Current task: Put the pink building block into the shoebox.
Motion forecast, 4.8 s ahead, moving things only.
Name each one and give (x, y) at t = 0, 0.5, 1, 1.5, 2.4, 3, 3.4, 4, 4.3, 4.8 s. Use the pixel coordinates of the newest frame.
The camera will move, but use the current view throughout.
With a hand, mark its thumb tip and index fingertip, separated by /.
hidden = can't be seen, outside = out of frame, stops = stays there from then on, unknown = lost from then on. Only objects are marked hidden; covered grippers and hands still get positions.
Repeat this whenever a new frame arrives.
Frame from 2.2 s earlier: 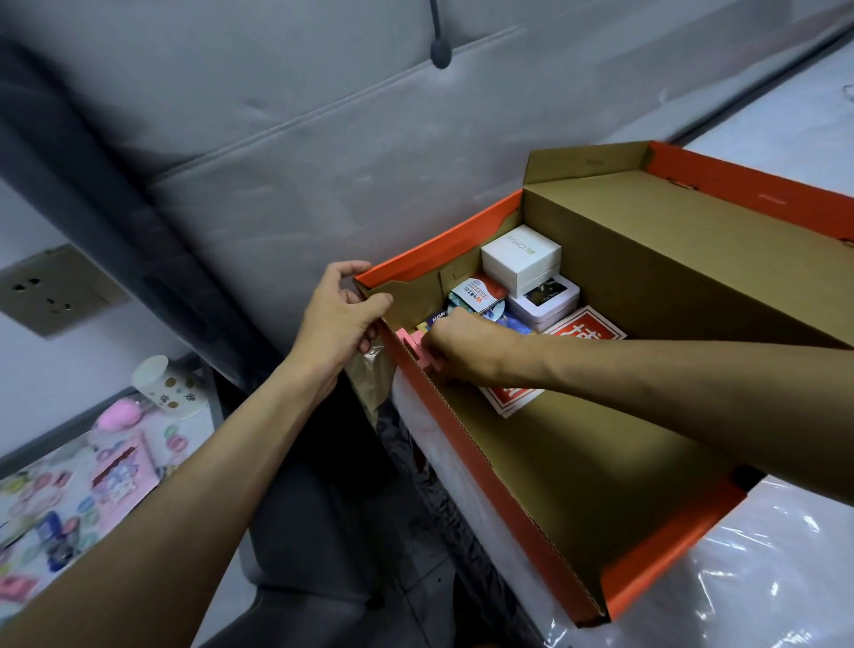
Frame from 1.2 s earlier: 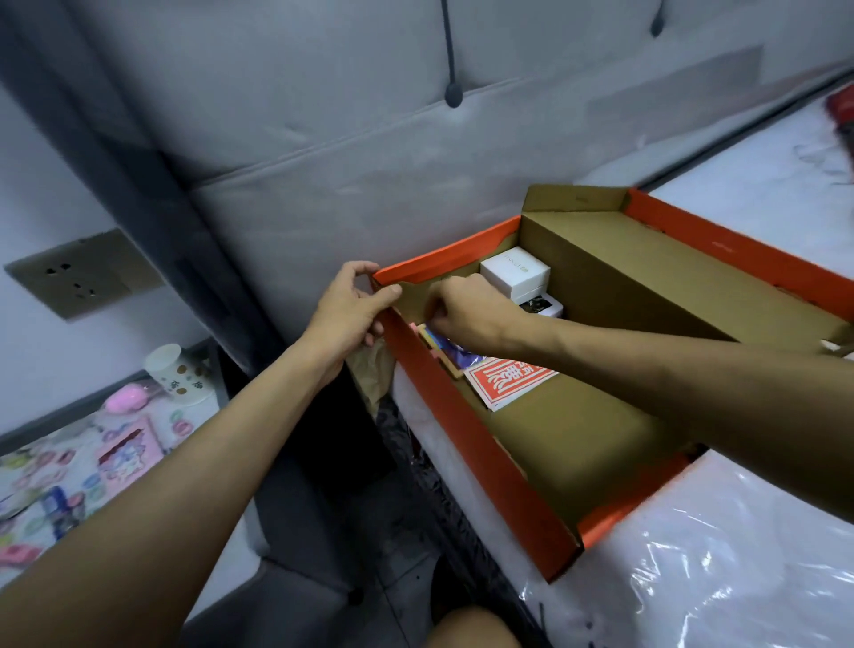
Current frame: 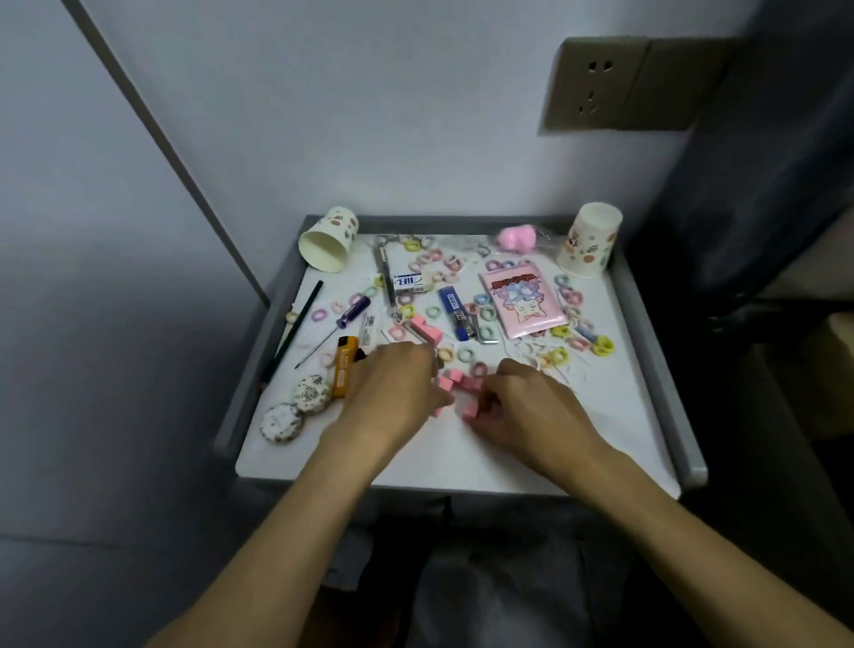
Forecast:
pink interlocking building blocks: (459, 391) (456, 369) (462, 331) (485, 333) (515, 336) (517, 333) (530, 329) (545, 324) (610, 333) outside
left hand: (450, 389)/(433, 372) (424, 368)/(416, 363) (436, 335)/(446, 326) (475, 321)/(467, 314) (504, 325)/(494, 310) (515, 325)/(505, 307) (522, 318)/(516, 301) (544, 312)/(540, 297) (603, 317)/(590, 305) outside
right hand: (464, 406)/(481, 400) (456, 372)/(472, 375) (481, 336)/(479, 331) (506, 342)/(494, 313) (541, 340)/(537, 315) (536, 342)/(519, 320) (535, 345)/(541, 321) (548, 329)/(552, 308) (586, 353)/(607, 316) outside

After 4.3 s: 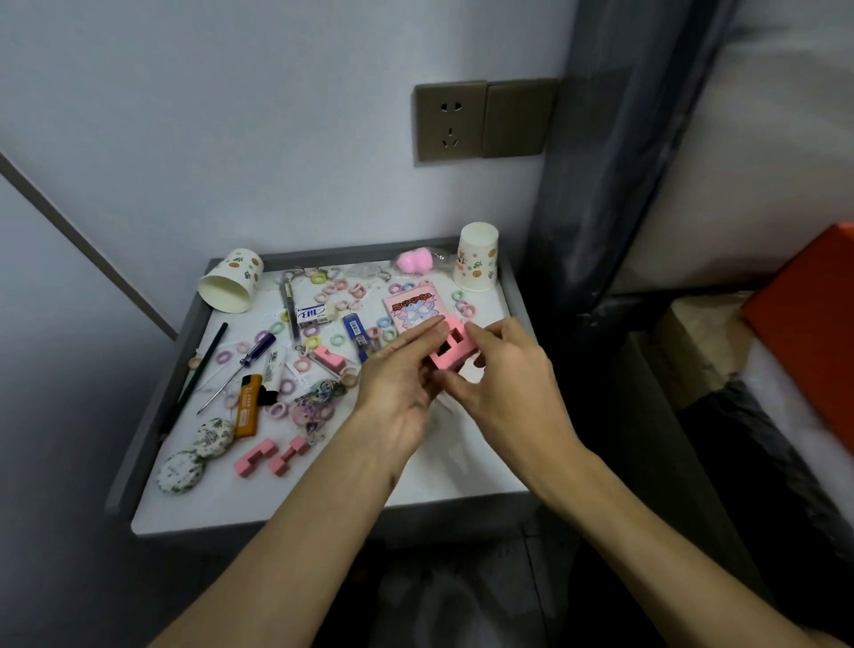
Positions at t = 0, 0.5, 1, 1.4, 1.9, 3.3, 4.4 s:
pink interlocking building blocks: (454, 345) (707, 303) outside outside (834, 407) (805, 371) hidden
left hand: (444, 332)/(441, 323) (697, 283)/(702, 276) outside outside/(851, 283) outside outside (238, 445)/(245, 419)
right hand: (433, 365)/(449, 331) (693, 318)/(728, 298) outside (846, 409)/outside (837, 429)/(838, 397) (803, 382)/(825, 368) (361, 444)/(350, 443)

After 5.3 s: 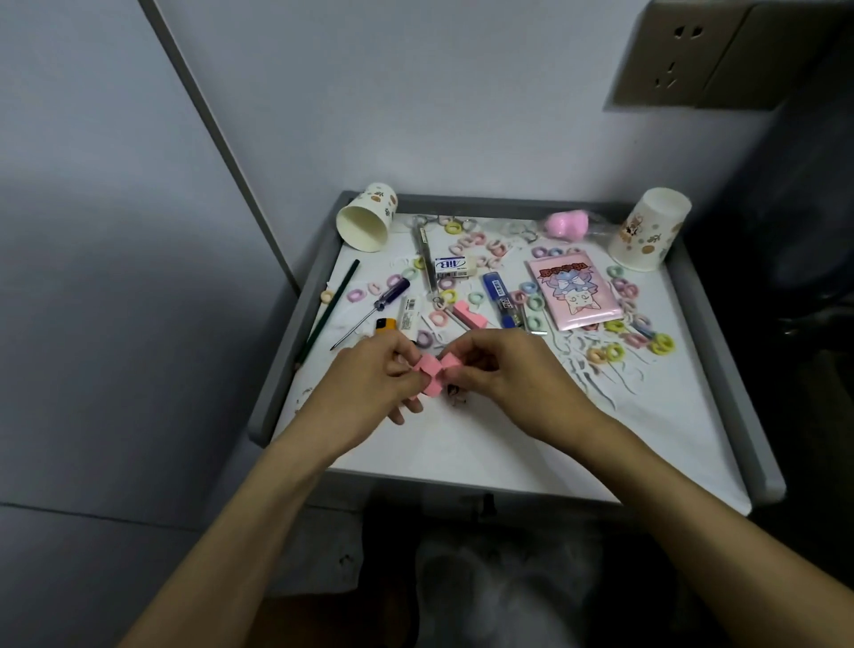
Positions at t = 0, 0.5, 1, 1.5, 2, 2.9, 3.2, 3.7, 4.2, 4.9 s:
pink interlocking building blocks: (436, 371) (410, 357) (394, 338) (458, 325) (541, 326) (612, 328) (617, 327) (622, 329) (717, 330) hidden
left hand: (428, 373)/(423, 372) (419, 364)/(418, 347) (405, 343)/(399, 319) (462, 331)/(458, 302) (548, 334)/(539, 306) (592, 315)/(602, 316) (604, 312)/(613, 317) (616, 309)/(621, 312) (692, 307)/(695, 312) unknown
right hand: (445, 371)/(443, 364) (421, 336)/(413, 341) (461, 297)/(474, 305) (468, 329)/(452, 299) (554, 331)/(549, 300) (610, 328)/(618, 290) (620, 321)/(614, 295) (629, 328)/(624, 291) (687, 370)/(717, 294) unknown

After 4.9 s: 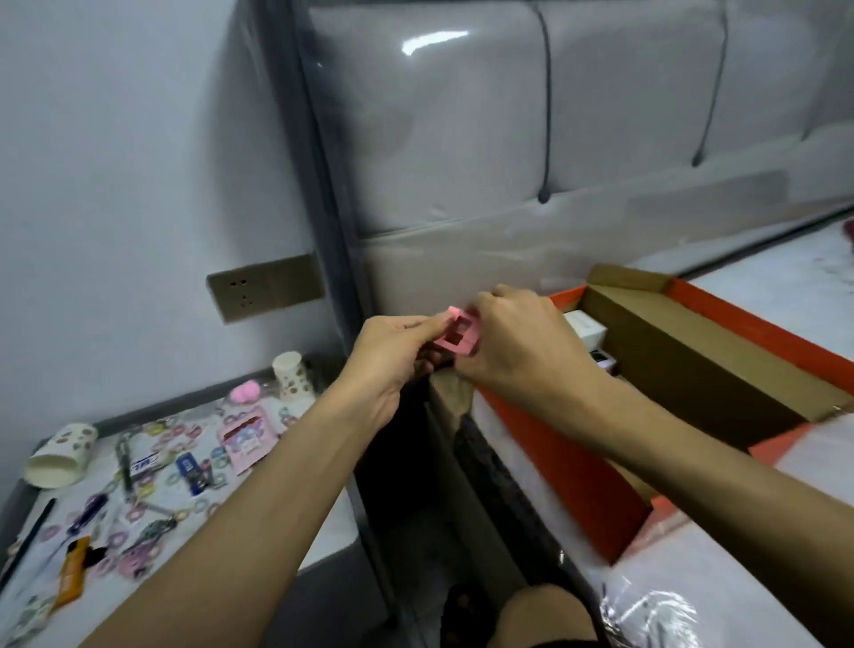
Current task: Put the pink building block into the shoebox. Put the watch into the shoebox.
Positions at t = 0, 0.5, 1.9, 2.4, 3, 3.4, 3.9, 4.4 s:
pink interlocking building blocks: (458, 331) (526, 357) (495, 367) (495, 364) (491, 366) (493, 367) hidden hidden
left hand: (459, 310)/(466, 326) (494, 326)/(469, 316) (493, 339)/(484, 322) (491, 340)/(482, 323) (490, 340)/(481, 323) (490, 341)/(478, 323) (429, 364)/(432, 354) (124, 525)/(138, 504)
right hand: (454, 347)/(479, 326) (513, 363)/(541, 368) (489, 387)/(509, 374) (487, 376)/(504, 369) (488, 379)/(497, 367) (512, 361)/(513, 353) (489, 348)/(482, 351) (230, 484)/(224, 486)

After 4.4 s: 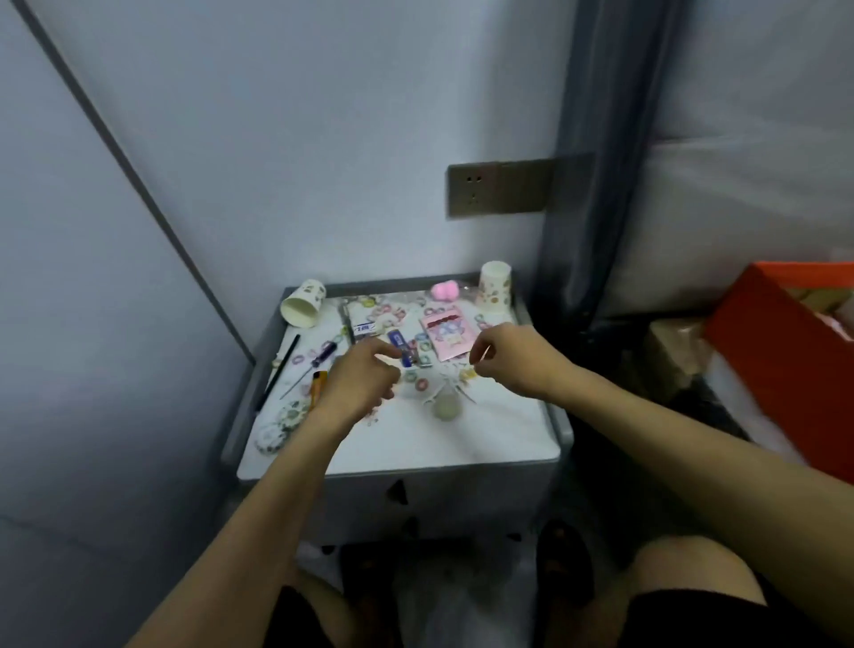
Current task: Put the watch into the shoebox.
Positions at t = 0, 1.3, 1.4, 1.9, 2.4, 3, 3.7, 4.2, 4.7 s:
round floral tin: (291, 414) (288, 408) (291, 404) (301, 385) (358, 359) (491, 321) (700, 287) (759, 297) outside
round floral tin: (271, 437) hidden hidden hidden hidden hidden outside outside outside
translucent round case: (447, 405) hidden hidden hidden (397, 372) (512, 332) hidden hidden hidden
left hand: (382, 373)/(390, 359) (286, 414)/(277, 381) (297, 407)/(293, 380) (314, 391)/(308, 373) (376, 372)/(371, 350) (512, 350)/(506, 308) (680, 330)/(681, 284) (744, 337)/(746, 290) outside
right hand: (471, 368)/(463, 368) (411, 408)/(411, 382) (417, 410)/(417, 380) (416, 399)/(417, 384) (396, 359)/(385, 363) (500, 326)/(504, 331) (690, 300)/(663, 311) (740, 296)/(726, 301) outside

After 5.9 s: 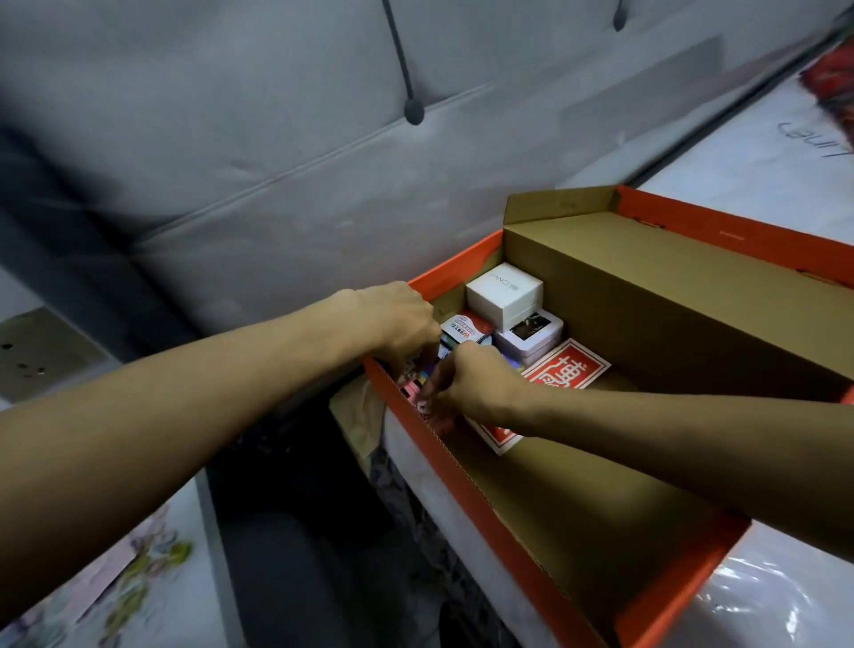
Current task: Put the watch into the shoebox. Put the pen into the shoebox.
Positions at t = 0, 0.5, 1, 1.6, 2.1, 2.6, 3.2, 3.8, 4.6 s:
left hand: (405, 379)/(424, 363) (404, 378)/(415, 368) (404, 375)/(413, 363) (387, 321)/(404, 312) outside outside outside outside outside
right hand: (427, 402)/(423, 401) (429, 397)/(425, 385) (426, 399)/(444, 379) (416, 357)/(423, 370) (18, 623)/(37, 620) outside outside outside outside

